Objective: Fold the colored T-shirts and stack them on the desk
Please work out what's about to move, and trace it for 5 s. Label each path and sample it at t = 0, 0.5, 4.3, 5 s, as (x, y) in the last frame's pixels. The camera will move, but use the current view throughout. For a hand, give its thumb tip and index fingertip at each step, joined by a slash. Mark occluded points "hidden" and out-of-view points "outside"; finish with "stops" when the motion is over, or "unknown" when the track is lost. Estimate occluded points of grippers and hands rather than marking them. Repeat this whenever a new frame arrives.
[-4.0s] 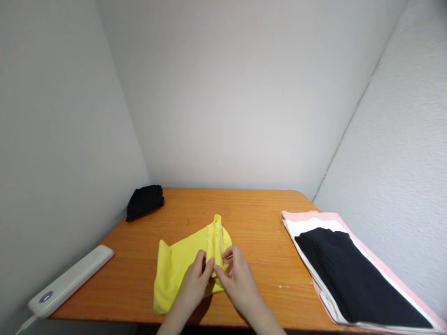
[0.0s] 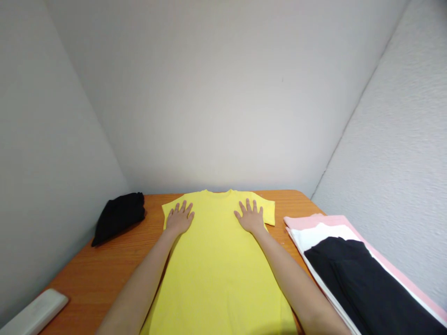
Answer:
yellow T-shirt: (219, 262) (219, 262) (194, 295) (201, 262)
left hand: (193, 214)/(191, 205) (193, 227)/(190, 212) outside (179, 208)/(175, 205)
right hand: (235, 213)/(241, 203) (241, 229)/(239, 223) (188, 216)/(192, 205) (185, 229)/(198, 211)

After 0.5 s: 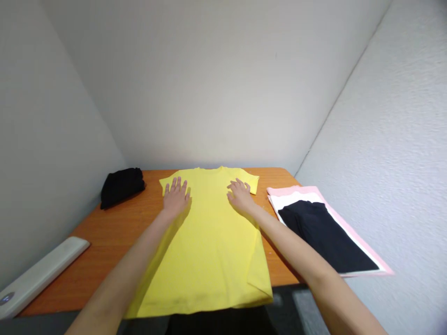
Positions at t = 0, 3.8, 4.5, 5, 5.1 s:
yellow T-shirt: (208, 237) (190, 237) (196, 220) stops
left hand: (189, 193)/(186, 182) (141, 275)/(139, 269) (176, 180)/(171, 178) (178, 174)/(176, 173) (183, 173)/(182, 170)
right hand: (229, 194)/(228, 190) (184, 185)/(188, 177) (182, 195)/(193, 182) stops

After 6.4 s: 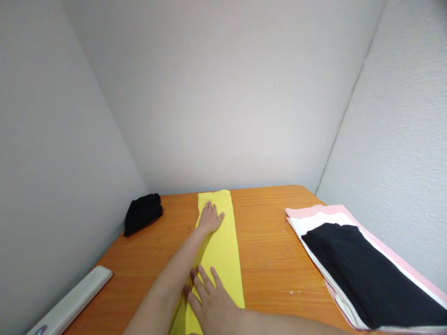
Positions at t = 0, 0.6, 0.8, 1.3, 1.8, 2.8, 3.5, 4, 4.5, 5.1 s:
yellow T-shirt: (220, 256) (210, 278) (213, 268) (214, 247) (217, 264) (217, 264) (218, 269) (226, 271) (218, 277) (209, 281)
left hand: (223, 211)/(216, 203) (200, 230)/(201, 222) (201, 228)/(204, 225) (194, 234)/(203, 229) (192, 227)/(198, 223) outside/(184, 302) outside outside outside outside
right hand: outside/(184, 288) (215, 276)/(211, 255) (202, 218)/(202, 207) (201, 212)/(199, 203) (207, 220)/(205, 206) outside/(246, 322) (222, 327)/(209, 303) (197, 245)/(194, 245) (192, 245)/(192, 243) (191, 244)/(189, 241)

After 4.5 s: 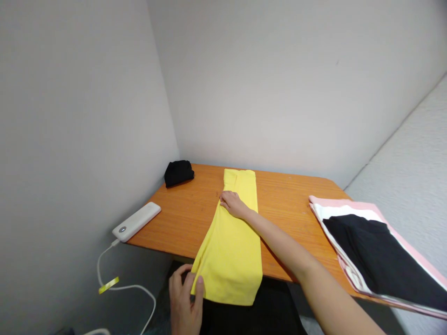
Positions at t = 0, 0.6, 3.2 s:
yellow T-shirt: (235, 234) (228, 235) (245, 244)
left hand: (199, 280)/(200, 278) (187, 270)/(187, 275) (178, 256)/(219, 252)
right hand: (221, 204)/(221, 202) (220, 203)/(219, 200) (294, 264)/(284, 268)

